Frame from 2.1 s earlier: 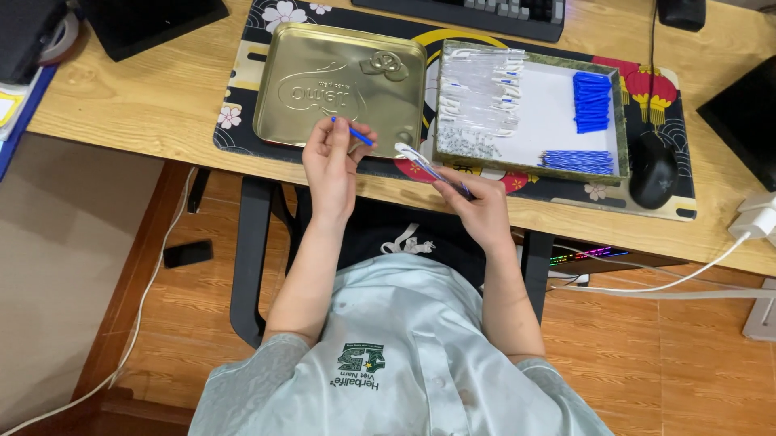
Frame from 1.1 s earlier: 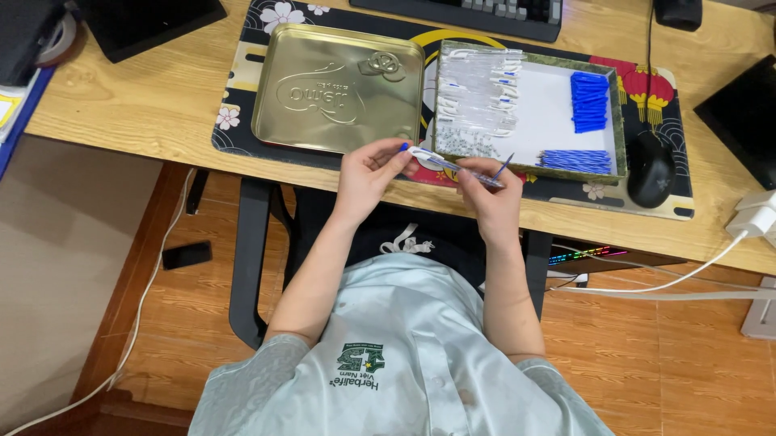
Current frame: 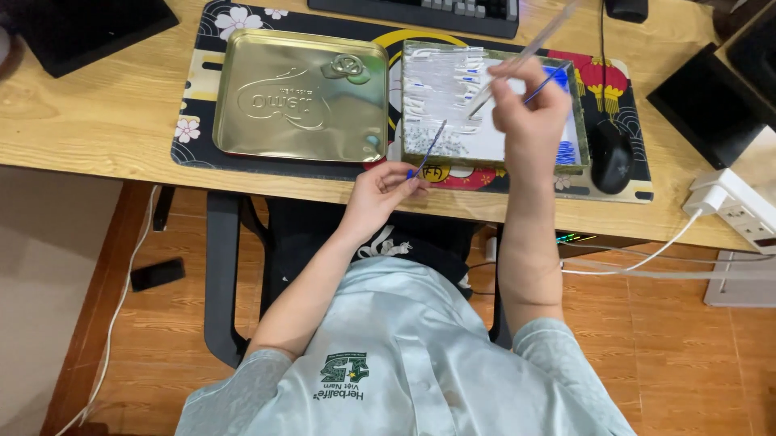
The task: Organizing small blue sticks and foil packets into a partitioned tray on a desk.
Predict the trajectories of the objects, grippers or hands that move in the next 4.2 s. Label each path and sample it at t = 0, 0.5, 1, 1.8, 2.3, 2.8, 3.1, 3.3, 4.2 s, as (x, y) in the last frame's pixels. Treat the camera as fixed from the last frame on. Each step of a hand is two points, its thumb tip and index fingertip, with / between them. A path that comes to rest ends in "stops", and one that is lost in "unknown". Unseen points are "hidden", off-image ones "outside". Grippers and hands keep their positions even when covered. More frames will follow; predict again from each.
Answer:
short blue plastic stick: (410, 174) (392, 161) (392, 160) (397, 162) stops
thin blue pen refill: (432, 145) (410, 126) (410, 124) (421, 130) (421, 128) (419, 128) (425, 130) (484, 96) hidden
thin blue pen refill: (542, 85) (475, 80) (460, 83) (499, 78) (444, 120) (451, 117) (456, 118) (523, 85) (549, 134)
left hand: (418, 182)/(420, 173) (399, 169)/(401, 159) (400, 168)/(402, 157) (405, 171)/(406, 161) (401, 168)/(405, 154) (400, 167)/(405, 156) (403, 170)/(410, 157) stops
right hand: (492, 77)/(487, 77) (460, 99)/(467, 91) (454, 106)/(459, 97) (461, 93)/(461, 97) (446, 138)/(449, 137) (430, 123)/(420, 133) (425, 131)/(421, 131) (489, 91)/(479, 96) (537, 141)/(539, 141)

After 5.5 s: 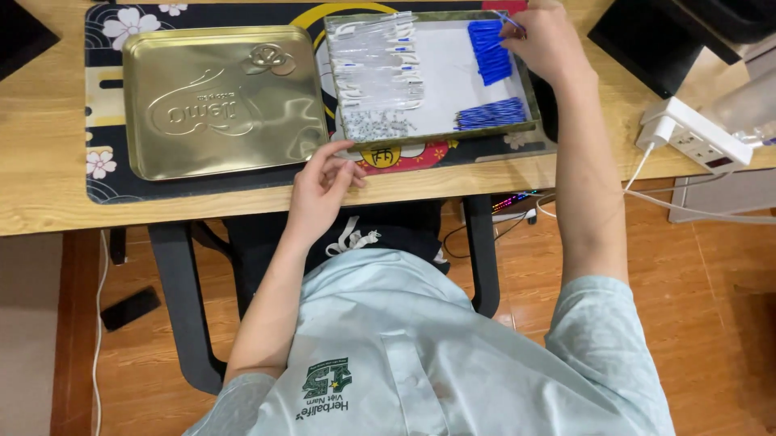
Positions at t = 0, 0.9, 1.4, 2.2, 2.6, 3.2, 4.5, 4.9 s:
thin blue pen refill: (509, 21) (467, 82) (472, 106) hidden hidden hidden hidden hidden
left hand: (351, 166)/(355, 145) (351, 169)/(356, 150) (349, 170)/(358, 153) (348, 171)/(358, 154) (347, 172)/(358, 156) (348, 173)/(359, 164) stops
right hand: (505, 41)/(509, 38) (478, 86)/(468, 80) (477, 103)/(477, 101) (472, 101)/(476, 103) (470, 93)/(476, 99) (454, 74)/(468, 32) (436, 61)/(429, 62) (402, 47)/(398, 34)

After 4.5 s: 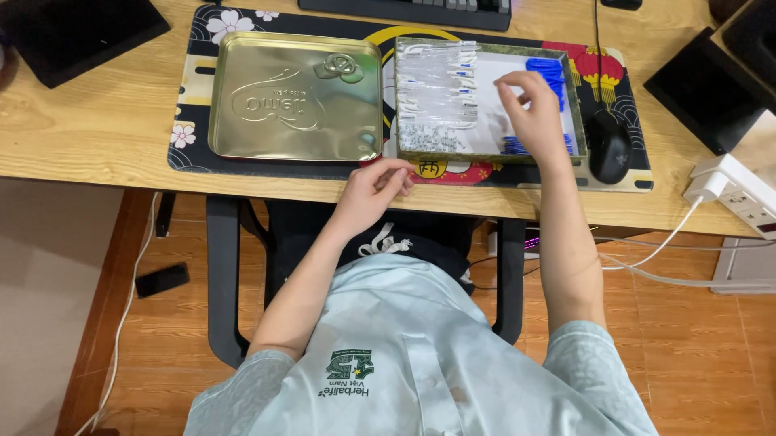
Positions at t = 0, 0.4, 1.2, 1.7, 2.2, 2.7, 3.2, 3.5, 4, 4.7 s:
clear pen barrel with white clip: hidden hidden (420, 128) (382, 129) (357, 118) (357, 125) (372, 131) (375, 132) (373, 133) (394, 154)
left hand: (404, 175)/(416, 172) (402, 174)/(414, 171) (422, 152)/(418, 125) (373, 143)/(380, 122) (357, 139)/(357, 122) (357, 143)/(359, 129) (368, 148)/(372, 138) (368, 150)/(375, 139) (370, 151)/(375, 140) (402, 173)/(402, 165)
right hand: (501, 85)/(493, 86) (468, 71)/(466, 59) (446, 129)/(439, 126) (598, 109)/(589, 110) (593, 133)/(602, 120) (532, 129)/(522, 122) (440, 146)/(436, 133) (441, 139)/(437, 132) (438, 139)/(445, 135) (409, 177)/(411, 172)

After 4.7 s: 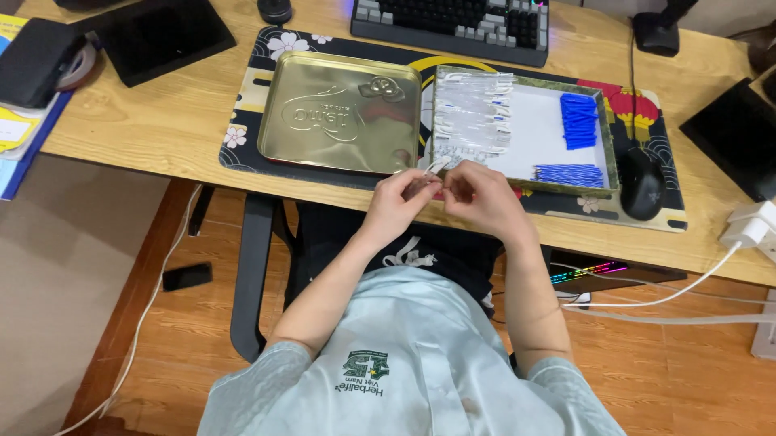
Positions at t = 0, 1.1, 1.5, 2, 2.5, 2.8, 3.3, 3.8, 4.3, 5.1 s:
clear pen barrel with white clip: (432, 171) (451, 186) (451, 188) (446, 177) (442, 173) (440, 172) (433, 167) (442, 190) (436, 186) (445, 189)
thin blue pen refill: hidden hidden hidden hidden hidden (566, 169) (570, 162) (493, 197) (477, 196) (518, 174)
left hand: (437, 190)/(439, 182) (444, 192)/(448, 179) (445, 194)/(451, 181) (436, 186)/(444, 175) (433, 186)/(439, 170) (434, 183)/(438, 170) (430, 181)/(433, 172) (455, 207)/(449, 194) (444, 194)/(441, 193) (445, 195)/(450, 182)
right hand: (444, 193)/(446, 189) (479, 178)/(476, 172) (475, 185)/(471, 177) (566, 171)/(562, 157) (569, 172)/(565, 169) (571, 170)/(568, 171) (576, 163)/(571, 165) (494, 201)/(489, 195) (478, 198)/(473, 192) (540, 173)/(532, 164)

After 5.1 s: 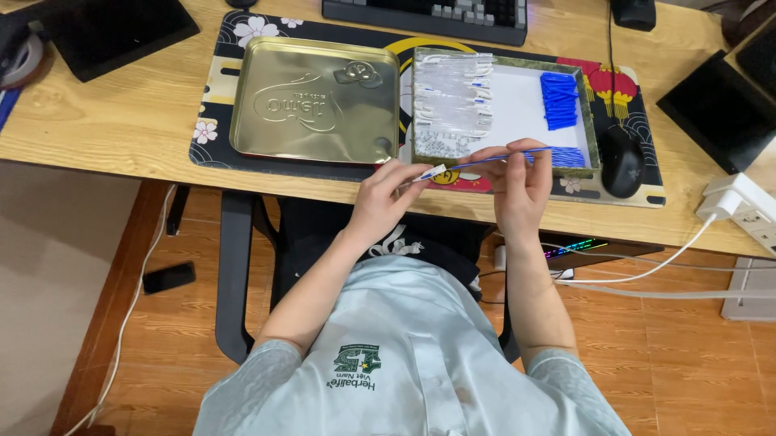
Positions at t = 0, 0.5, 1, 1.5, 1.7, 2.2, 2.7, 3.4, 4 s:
clear pen barrel with white clip: (426, 176) (428, 178) (415, 172) (420, 172) (419, 171) (409, 168) (428, 175) (444, 150) (442, 134)
thin blue pen refill: (498, 157) (490, 160) (402, 181) (406, 181) (406, 180) (399, 176) (414, 180) hidden hidden
short blue plastic stick: hidden hidden hidden (564, 127) (559, 127) (524, 134) (473, 160) (473, 140) hidden
left hand: (426, 182)/(430, 168) (426, 183)/(433, 170) (419, 180)/(421, 166) (423, 179)/(425, 167) (421, 178)/(424, 166) (414, 176)/(414, 158) (422, 182)/(429, 168) (430, 159)/(441, 150) (431, 143)/(439, 128)
right hand: (521, 155)/(512, 146) (504, 161)/(495, 156) (570, 113)/(565, 112) (563, 130)/(561, 129) (561, 129)/(560, 132) (522, 138)/(523, 130) (467, 158)/(464, 154) (473, 142)/(476, 130) (466, 131)/(462, 123)

